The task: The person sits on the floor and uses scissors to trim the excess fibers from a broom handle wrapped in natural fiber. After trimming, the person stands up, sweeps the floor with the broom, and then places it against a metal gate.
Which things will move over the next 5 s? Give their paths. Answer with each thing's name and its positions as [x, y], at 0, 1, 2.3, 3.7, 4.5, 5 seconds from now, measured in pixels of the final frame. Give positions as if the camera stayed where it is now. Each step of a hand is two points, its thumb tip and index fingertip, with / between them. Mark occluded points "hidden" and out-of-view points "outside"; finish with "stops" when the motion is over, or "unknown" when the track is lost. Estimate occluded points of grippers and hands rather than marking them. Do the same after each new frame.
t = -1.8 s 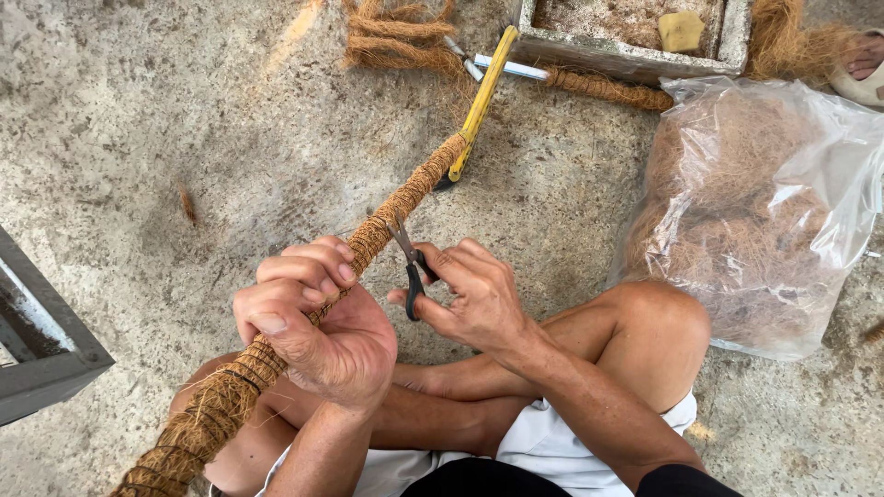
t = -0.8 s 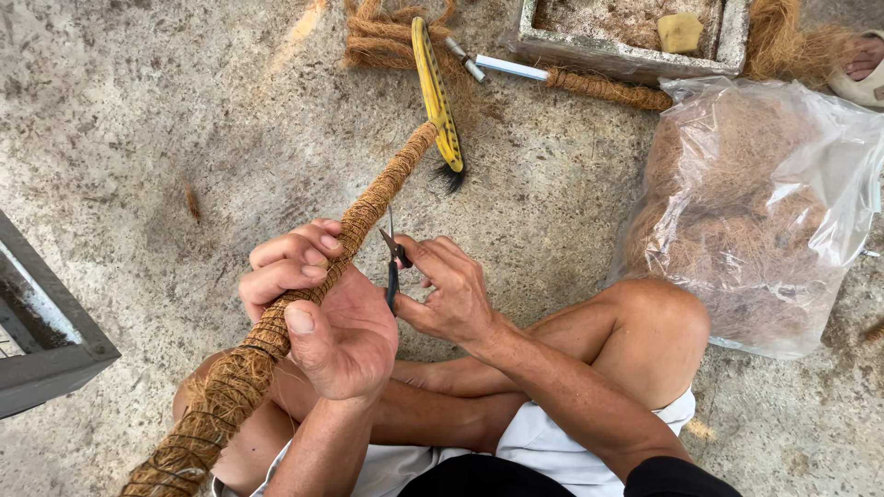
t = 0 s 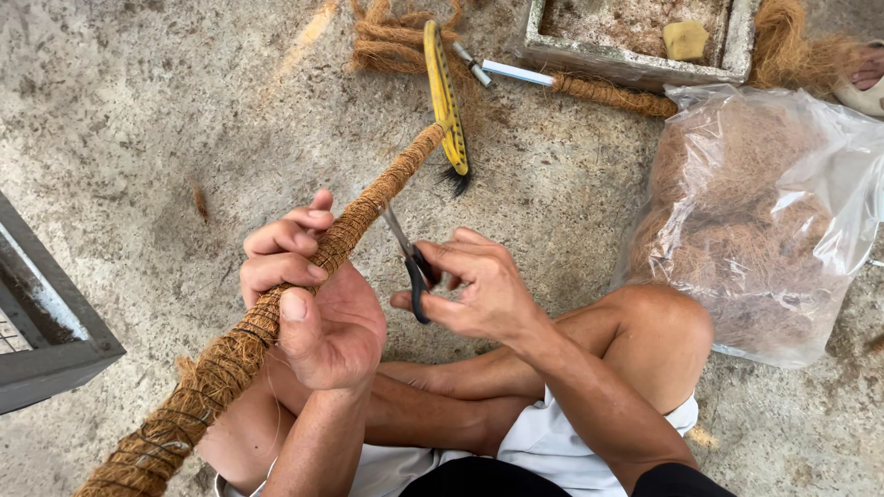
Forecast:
broom with fiber-wrapped handle and yellow head: [345, 232] [236, 264] outside [233, 274] [257, 292] [251, 284]
black-handled scissors: [412, 260] [362, 166] [381, 105] [384, 261] [411, 260] [391, 257]
left hand: [297, 301]/[320, 284] [315, 234]/[292, 152] [108, 88]/outside [210, 326]/[162, 307] [192, 390]/[155, 346] [169, 383]/[122, 336]
right hand: [400, 305]/[409, 249] [379, 195]/[363, 141] [364, 175]/[365, 118] [370, 312]/[365, 263] [414, 319]/[407, 285] [376, 318]/[366, 261]

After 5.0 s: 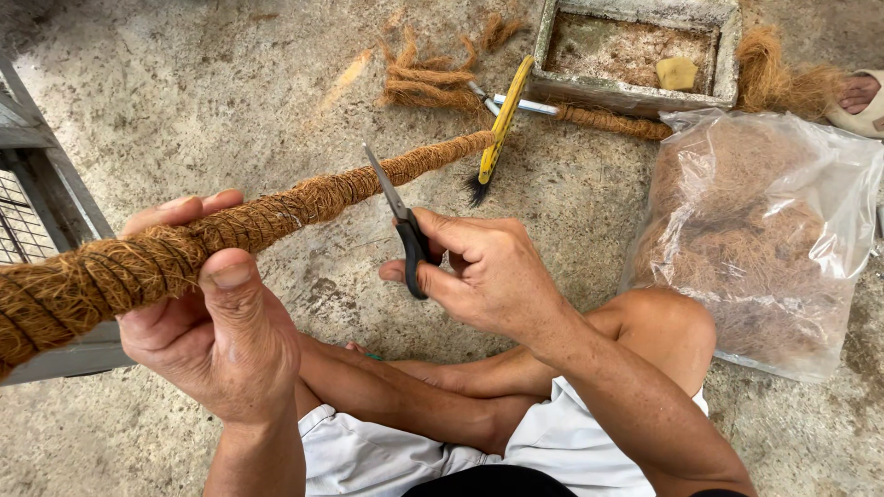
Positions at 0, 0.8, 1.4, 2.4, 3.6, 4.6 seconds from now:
broom with fiber-wrapped handle and yellow head: [297, 208] [299, 207] [292, 209] [304, 207] [311, 210] [324, 219]
black-handled scissors: [406, 226] [383, 252] [374, 246] [424, 220] [429, 214] [454, 205]
left hand: [233, 265]/[205, 235] [224, 264]/[180, 259] [221, 255]/[184, 255] [183, 277]/[149, 269] [180, 300]/[148, 280] [171, 305]/[148, 280]
right hand: [392, 276]/[386, 231] [352, 295]/[380, 227] [348, 294]/[374, 235] [398, 256]/[421, 236] [414, 251]/[430, 229] [456, 236]/[456, 224]

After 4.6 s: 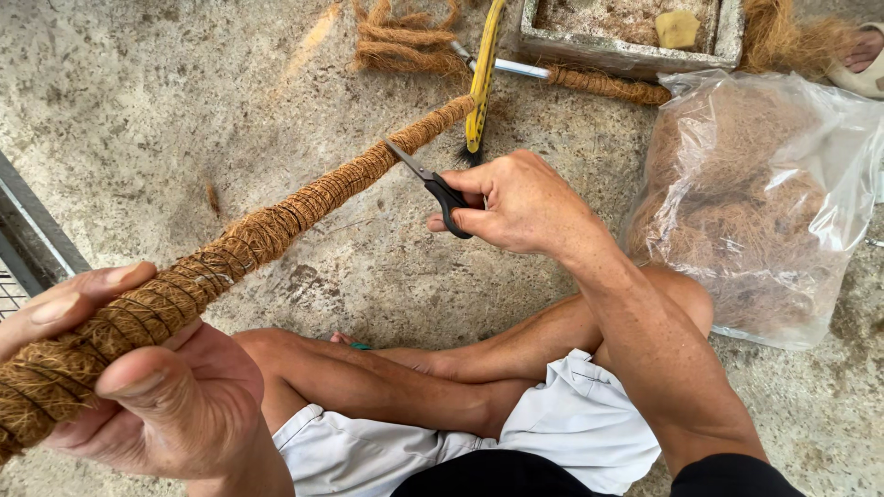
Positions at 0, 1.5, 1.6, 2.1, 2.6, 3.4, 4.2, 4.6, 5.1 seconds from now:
broom with fiber-wrapped handle and yellow head: [283, 221] [254, 185] [246, 174] [234, 93] outside [258, 9] outside outside [258, 2]
black-handled scissors: [435, 186] [421, 191] [412, 203] [376, 191] [371, 182] [380, 135] [393, 126] [398, 127] [381, 124]
left hand: [101, 347]/[67, 319] [68, 296]/[45, 253] [67, 265]/[41, 220] [24, 120]/outside outside outside [0, 15]/outside outside outside
right hand: [439, 221]/[437, 207] [401, 232]/[411, 197] [389, 240]/[401, 204] [344, 227]/[370, 175] [336, 233]/[364, 156] [348, 186]/[365, 127] [360, 171]/[372, 124] [368, 173]/[377, 140] [354, 173]/[359, 131]

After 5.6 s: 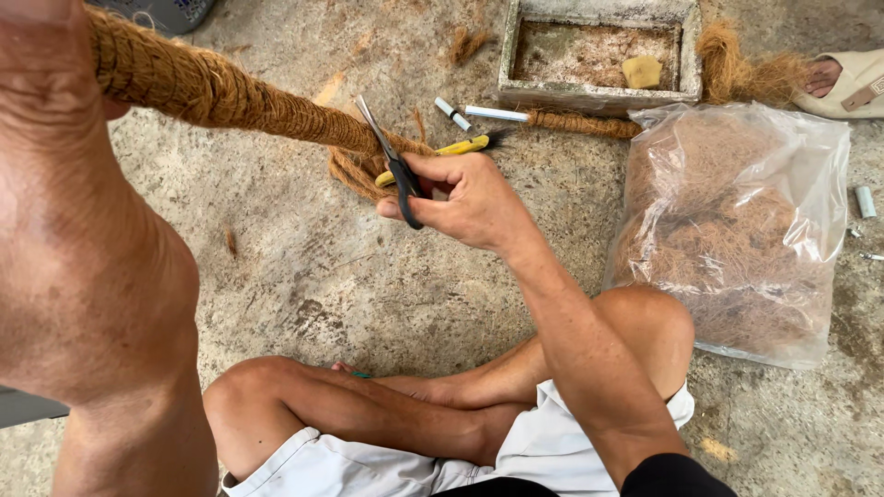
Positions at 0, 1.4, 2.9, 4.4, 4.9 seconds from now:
broom with fiber-wrapped handle and yellow head: [256, 105] [222, 136] [245, 98] [183, 38] outside
black-handled scissors: [395, 163] [368, 198] [363, 181] [378, 121] [365, 116]
left hand: [114, 86]/[124, 71] [97, 125]/[94, 127] [122, 76]/[115, 97] outside outside
right hand: [388, 209]/[391, 174] [354, 241]/[366, 211] [331, 216]/[350, 196] [373, 164]/[374, 145] [340, 172]/[353, 125]

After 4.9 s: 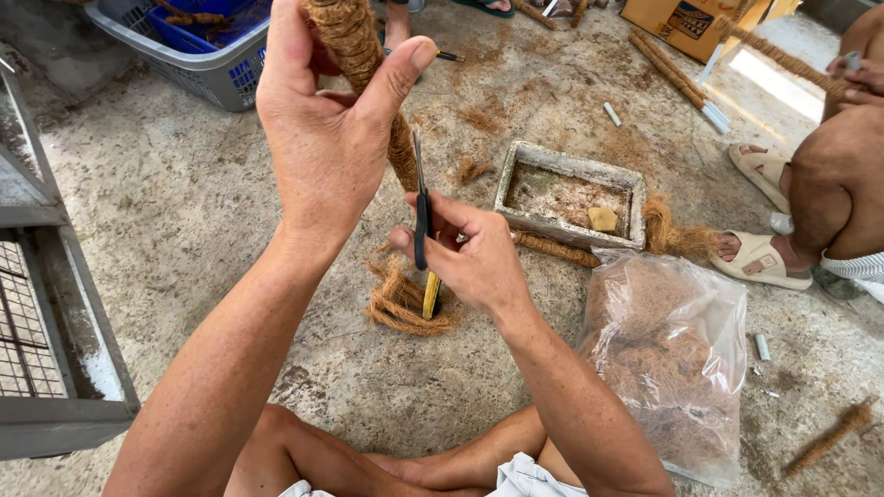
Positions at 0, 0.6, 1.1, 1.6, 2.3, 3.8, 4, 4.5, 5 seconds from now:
broom with fiber-wrapped handle and yellow head: [389, 121] [401, 125] [411, 139] [411, 121] [388, 131] [377, 111] [358, 122] [360, 145] [365, 150]
black-handled scissors: [421, 203] [432, 188] [431, 186] [417, 172] [392, 180] [400, 181] [406, 205] [396, 208] [394, 208]
left hand: [422, 50]/[364, 20] [435, 48]/[387, 26] [423, 41]/[390, 6] [424, 26]/outside [401, 56]/[363, 16] [324, 54]/[340, 47] [320, 82]/[337, 47] [346, 106]/[349, 93] [342, 112]/[340, 98]
right hand: [396, 242]/[407, 207] [421, 209]/[410, 199] [416, 210]/[411, 190] [377, 199]/[403, 170] [365, 211]/[371, 198] [373, 216]/[378, 192] [377, 237]/[388, 207] [375, 243]/[379, 230] [374, 249]/[377, 231]

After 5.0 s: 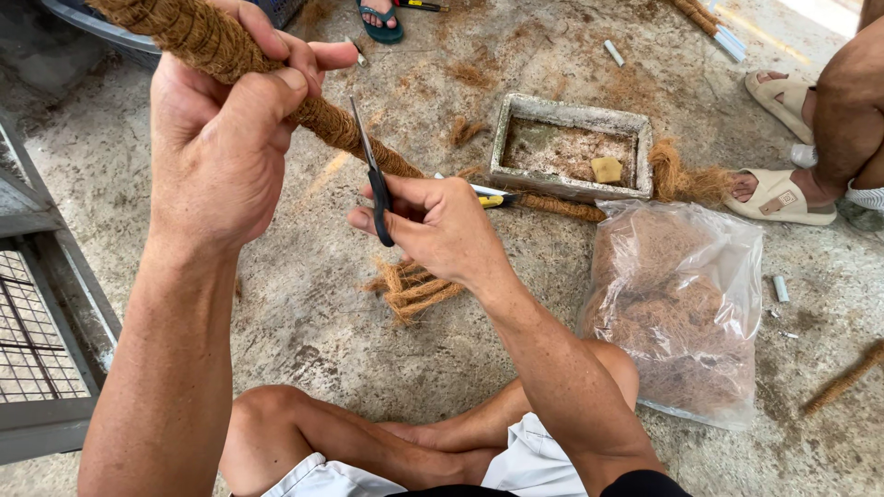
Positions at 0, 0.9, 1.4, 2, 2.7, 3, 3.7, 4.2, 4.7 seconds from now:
broom with fiber-wrapped handle and yellow head: [320, 116] [316, 131] [304, 148] [301, 158] [295, 167] [284, 161] [291, 155] [295, 140] [302, 144]
black-handled scissors: [374, 177] [400, 209] [403, 215] [395, 218] [384, 221] [380, 231] [359, 214] [340, 206] [348, 199]
left hand: [289, 74]/[278, 57] [274, 91]/[255, 68] [248, 114]/[233, 95] [238, 137]/[224, 110] [233, 153]/[220, 126] [225, 140]/[205, 116] [249, 125]/[225, 110] [266, 105]/[224, 91] [277, 109]/[231, 96]
right hand: [357, 224]/[360, 203] [379, 249]/[388, 221] [390, 250]/[390, 228] [384, 263]/[387, 235] [375, 258]/[375, 232] [363, 273]/[376, 226] [336, 253]/[348, 227] [325, 253]/[344, 182] [331, 238]/[339, 192]

